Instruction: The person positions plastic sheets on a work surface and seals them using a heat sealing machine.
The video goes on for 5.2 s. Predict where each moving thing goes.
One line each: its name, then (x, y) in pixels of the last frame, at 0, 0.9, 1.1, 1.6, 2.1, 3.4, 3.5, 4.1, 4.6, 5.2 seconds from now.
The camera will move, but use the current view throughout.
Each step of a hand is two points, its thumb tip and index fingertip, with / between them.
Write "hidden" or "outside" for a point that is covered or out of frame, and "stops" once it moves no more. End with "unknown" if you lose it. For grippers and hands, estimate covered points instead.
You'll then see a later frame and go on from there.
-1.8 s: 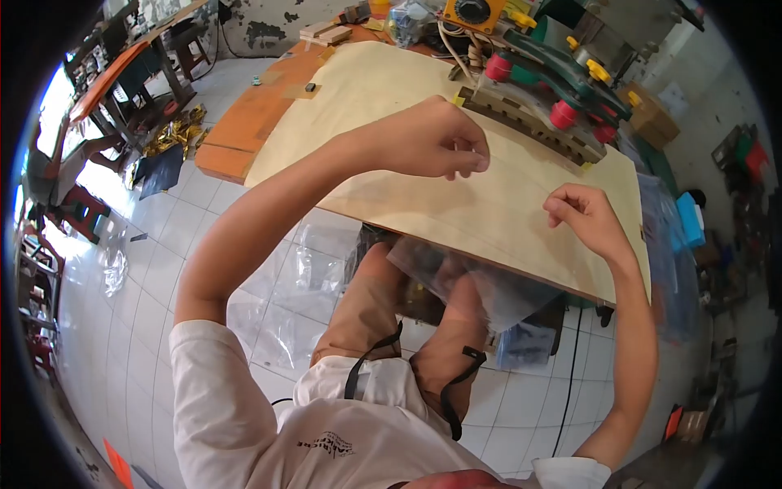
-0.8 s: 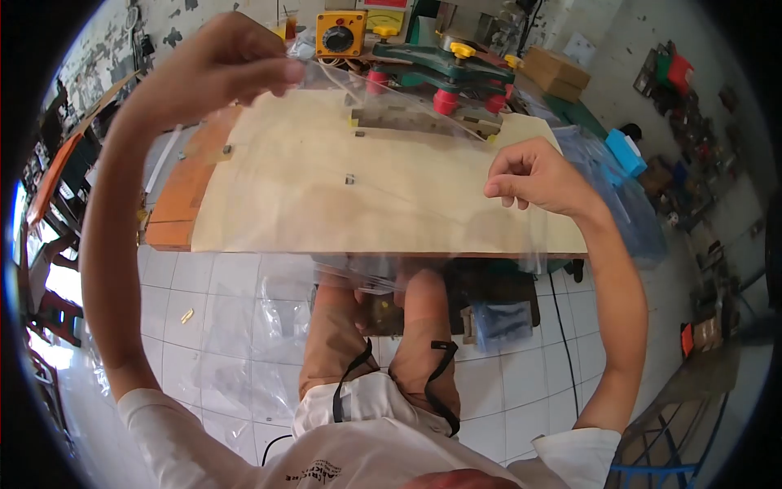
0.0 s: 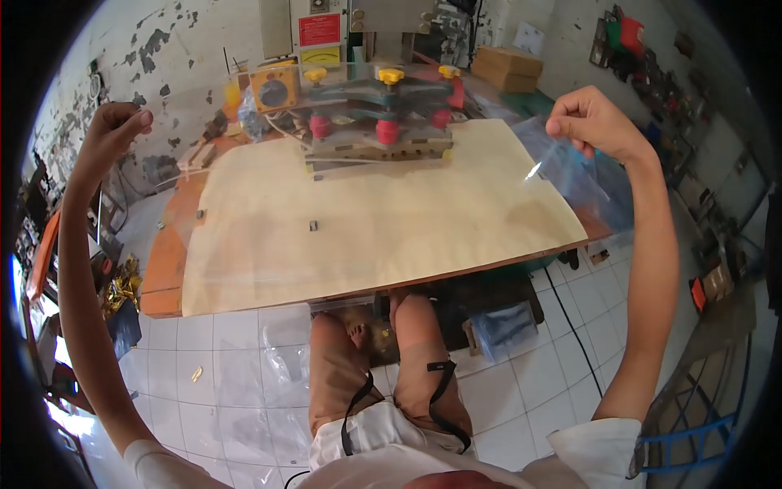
clear plastic sheet: (348, 189) (386, 178) (388, 185) (392, 195) (354, 241) (634, 345) (648, 349) (661, 304) (662, 250) (577, 165)
left hand: (149, 113)/(140, 135) (257, 88)/(231, 115) (266, 94)/(241, 118) (285, 125)/(272, 136) (328, 157)/(306, 158) (478, 283)/(481, 239) (480, 263)/(480, 233) (529, 236)/(530, 229) (539, 226)/(540, 218) (538, 225)/(536, 217)
right hand: (545, 127)/(557, 136) (607, 110)/(625, 125) (607, 113)/(624, 127) (573, 155)/(582, 158) (425, 178)/(426, 160) (721, 274)/(716, 268) (731, 269)/(725, 269) (716, 249)/(713, 245) (692, 178)/(689, 181) (575, 150)/(584, 157)

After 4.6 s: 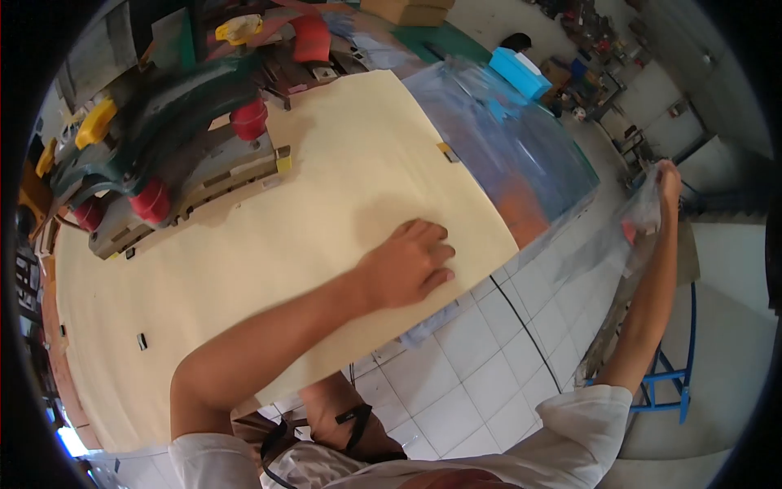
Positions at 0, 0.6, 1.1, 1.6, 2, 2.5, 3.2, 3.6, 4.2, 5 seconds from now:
clear plastic sheet: (611, 238) (502, 127) (504, 131) hidden hidden hidden hidden hidden hidden hidden
clear plastic sheet: hidden hidden hidden hidden hidden (491, 142) (492, 134) (483, 122) (499, 146) (517, 168)
right hand: (661, 161)/(656, 163) (500, 108)/(512, 114) (507, 101)/(513, 103) (426, 83)/(441, 74) (440, 101)/(452, 99) (475, 132)/(485, 122) (490, 84)/(486, 88) (491, 60)/(492, 67) (540, 143)/(540, 136) (558, 239)/(553, 239)

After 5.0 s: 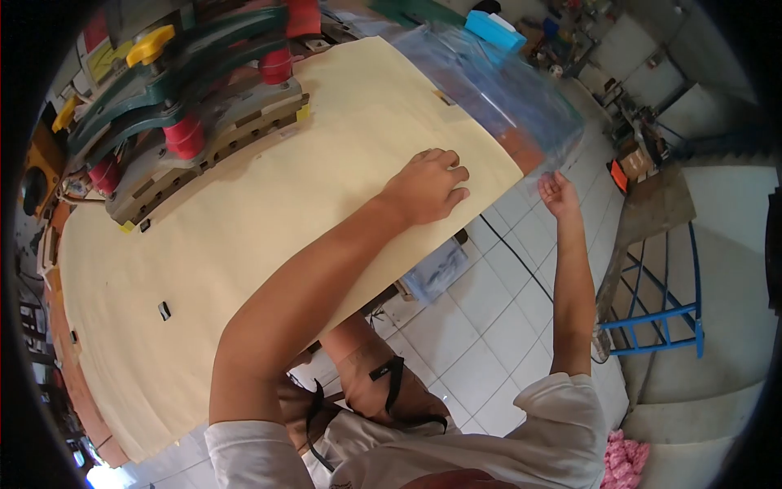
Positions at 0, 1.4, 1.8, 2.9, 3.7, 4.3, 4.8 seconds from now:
clear plastic sheet: (507, 110) (516, 113) (522, 104) (510, 113) (515, 103) (541, 99) (589, 88)
left hand: (463, 191)/(462, 180) (482, 204)/(469, 189) (553, 210)/(541, 209) (524, 166)/(532, 172) (535, 172)/(535, 173) (531, 172)/(535, 173) (545, 180)/(541, 181)
right hand: (555, 169)/(550, 171) (540, 182)/(550, 157) (549, 161)/(557, 154) (547, 183)/(545, 175) (566, 123)/(564, 127) (611, 40)/(607, 41) unknown

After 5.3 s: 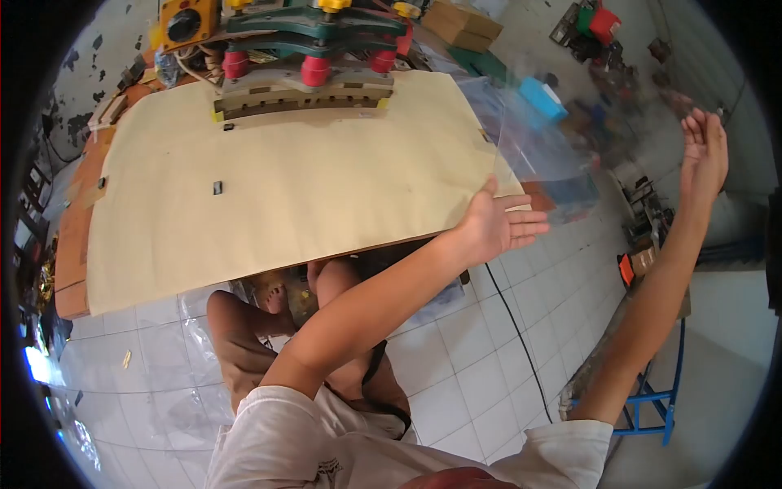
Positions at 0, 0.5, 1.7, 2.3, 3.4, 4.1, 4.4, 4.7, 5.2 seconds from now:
clear plastic sheet: (580, 141) (533, 241) (318, 209) (314, 193) (300, 184) (289, 189) (285, 187) (285, 188) (299, 188)
left hand: (498, 176)/(531, 202) (400, 215)/(434, 206) (241, 265)/(228, 234) (240, 261)/(229, 233) (219, 141)/(224, 137) (217, 150)/(223, 143) stops
right hand: (712, 120)/(703, 111) (668, 175)/(659, 176) (398, 162)/(400, 157) (345, 156)/(347, 132) (355, 168)/(358, 140) (351, 165)/(350, 137) (350, 164)/(350, 137) (355, 158)/(355, 136) (361, 163)/(362, 138)

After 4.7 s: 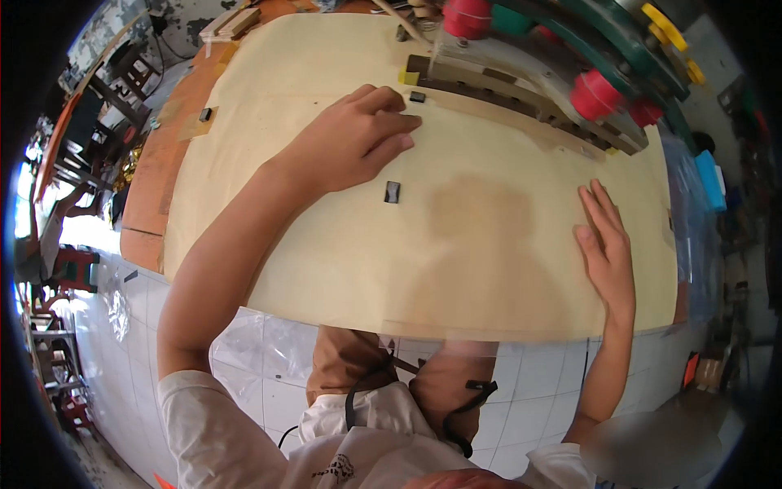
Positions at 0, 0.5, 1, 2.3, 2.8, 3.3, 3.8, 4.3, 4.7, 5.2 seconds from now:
clear plastic sheet: (489, 230) (505, 235) (505, 237) (494, 235) (492, 229) (491, 216) (491, 213) (504, 221) stops

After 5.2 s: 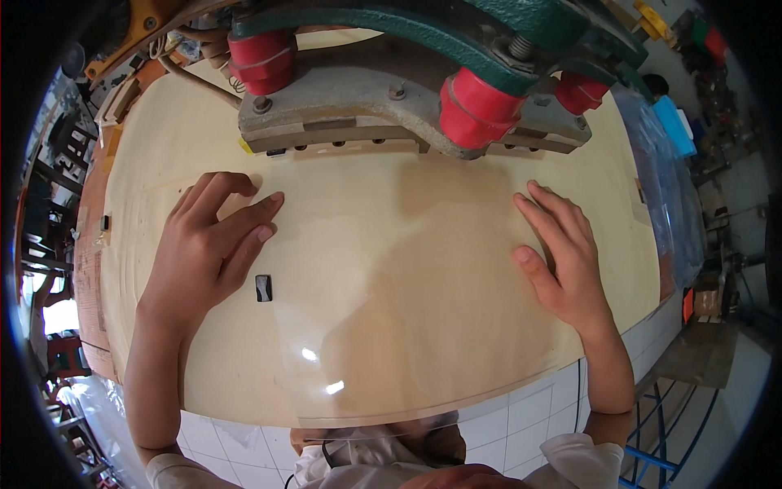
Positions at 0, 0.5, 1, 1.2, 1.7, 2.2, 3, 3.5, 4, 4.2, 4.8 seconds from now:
clear plastic sheet: (403, 291) (401, 290) (401, 290) (402, 293) (403, 300) (388, 301) (387, 300) (400, 299) (438, 316) (466, 318) (491, 296)
right hand: (519, 249)/(526, 201) (519, 249)/(525, 202) (521, 250)/(526, 202) (523, 251)/(528, 203) (521, 252)/(527, 205) (518, 251)/(521, 204) (518, 252)/(522, 204) (521, 253)/(527, 206) (569, 235)/(572, 218) (630, 221)/(626, 209) (633, 211)/(655, 201)

